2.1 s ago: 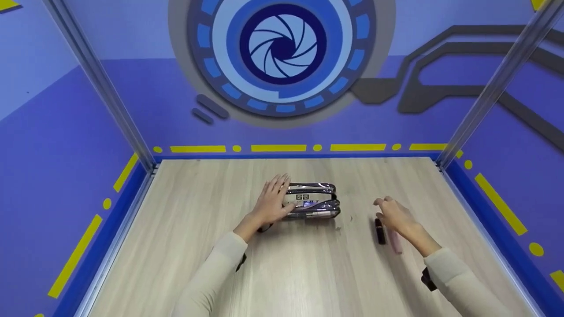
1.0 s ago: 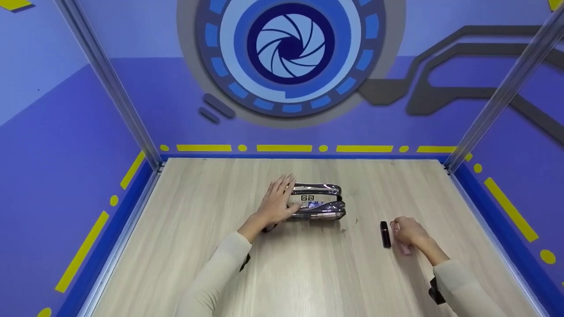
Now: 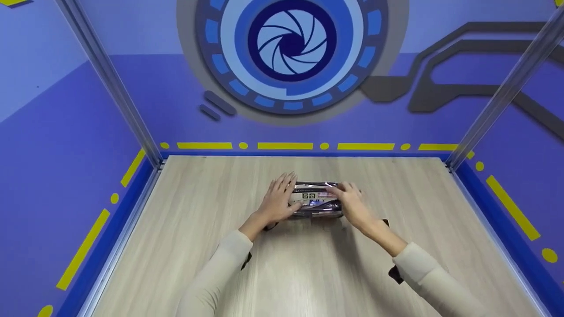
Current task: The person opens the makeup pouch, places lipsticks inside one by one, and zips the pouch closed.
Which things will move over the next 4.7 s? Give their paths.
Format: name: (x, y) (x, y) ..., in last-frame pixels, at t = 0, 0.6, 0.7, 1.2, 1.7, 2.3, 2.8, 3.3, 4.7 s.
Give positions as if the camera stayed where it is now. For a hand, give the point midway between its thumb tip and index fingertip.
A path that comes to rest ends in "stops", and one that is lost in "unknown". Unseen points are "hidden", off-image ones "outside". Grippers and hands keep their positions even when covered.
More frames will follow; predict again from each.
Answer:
black lipstick tube: (387, 226) (387, 226) (387, 226) (387, 226) (387, 233) (389, 233) (383, 215) (356, 191) hidden
right hand: (336, 196) (322, 204) (323, 202) (349, 195) (386, 225) (387, 231) (381, 215) (354, 193) (328, 195)

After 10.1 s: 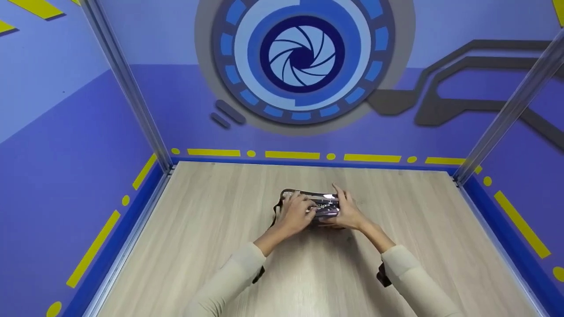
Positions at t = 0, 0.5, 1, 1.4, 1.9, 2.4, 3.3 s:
left hand: (318, 209) (325, 210) (326, 210) (319, 210) (300, 207) (285, 204) (277, 213)

